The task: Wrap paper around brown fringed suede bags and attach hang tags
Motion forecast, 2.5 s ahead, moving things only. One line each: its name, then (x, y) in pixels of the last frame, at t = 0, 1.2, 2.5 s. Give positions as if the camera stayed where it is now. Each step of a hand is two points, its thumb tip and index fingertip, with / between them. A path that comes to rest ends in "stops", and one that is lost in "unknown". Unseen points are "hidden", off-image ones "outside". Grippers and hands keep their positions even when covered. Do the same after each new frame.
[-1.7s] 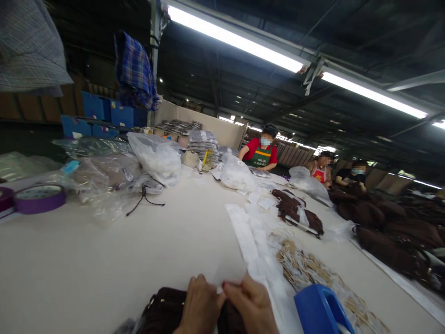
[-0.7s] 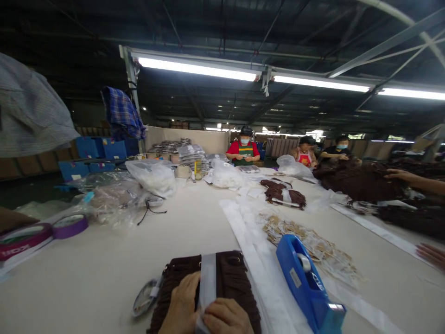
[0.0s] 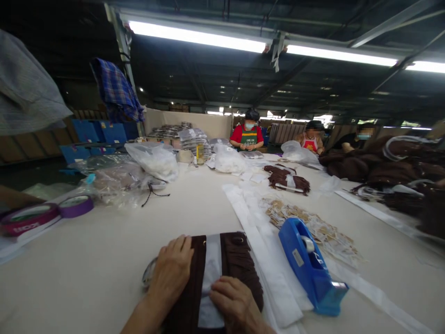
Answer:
left hand: (187, 254)/(191, 248) (200, 271)/(209, 262) outside/(216, 320)
right hand: (217, 303)/(207, 300) (222, 312)/(208, 308) outside/(208, 329)

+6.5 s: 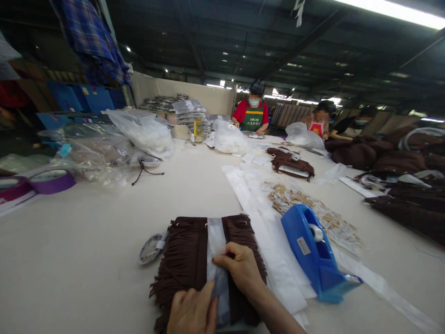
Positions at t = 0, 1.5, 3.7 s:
white wrapping paper strip: (217, 267) (216, 254) (219, 250)
left hand: (209, 298)/(213, 283) (213, 288)/(222, 268) (213, 278)/(221, 269)
right hand: (215, 259)/(224, 266) (218, 246)/(221, 252) (269, 279)/(268, 288)

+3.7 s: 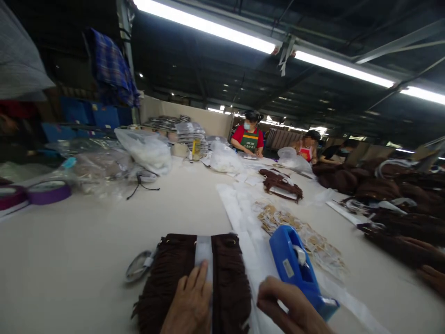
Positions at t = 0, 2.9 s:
brown fringed suede bag: (197, 286) (188, 280)
left hand: (196, 298)/(205, 289) (205, 294)/(204, 290)
right hand: (246, 294)/(246, 304) (218, 240)/(209, 243)

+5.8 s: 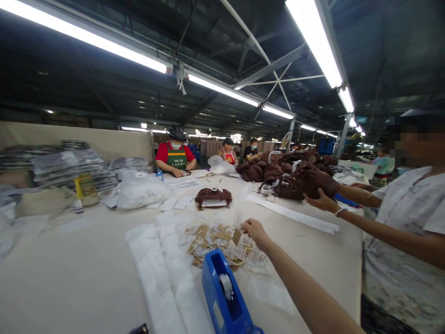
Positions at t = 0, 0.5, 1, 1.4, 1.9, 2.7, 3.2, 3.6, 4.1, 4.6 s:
brown fringed suede bag: (140, 329) (140, 329) (140, 329) (140, 329) (140, 329) (140, 329) (140, 329) outside outside outside
hang tag with string: (237, 238) (222, 244) hidden hidden hidden hidden hidden hidden outside outside
right hand: (238, 225)/(240, 228) (221, 218)/(227, 217) unknown

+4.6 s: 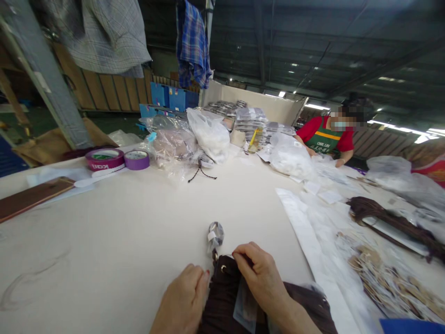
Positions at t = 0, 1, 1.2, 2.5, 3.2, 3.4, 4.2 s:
left hand: (205, 272)/(207, 291) (217, 246)/(215, 259) (217, 245)/(216, 260) (216, 242)/(215, 258) (205, 255)/(207, 265) (192, 251)/(197, 256) (188, 244)/(193, 244)
right hand: (237, 254)/(233, 262) (230, 252)/(226, 258) (229, 253)/(224, 259) (222, 253)/(216, 263) (220, 251)/(213, 255) (221, 253)/(209, 258) (211, 246)/(207, 252)

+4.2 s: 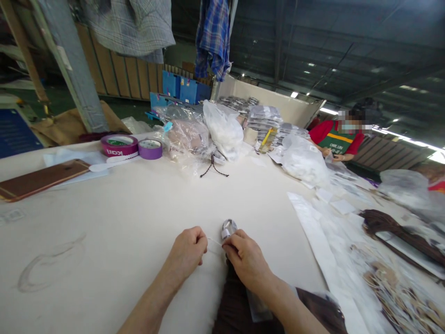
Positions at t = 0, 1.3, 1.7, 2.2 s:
brown fringed suede bag: (273, 314) (270, 312) (271, 319) (268, 323)
hang tag with string: (259, 307) (257, 306) (258, 306) (248, 286)
left hand: (203, 242)/(208, 242) (212, 256)/(220, 254) (221, 258)/(219, 258) (216, 236)/(221, 243)
right hand: (226, 247)/(222, 252) (226, 254)/(221, 258) (228, 251)/(223, 256) (249, 280)/(250, 267)

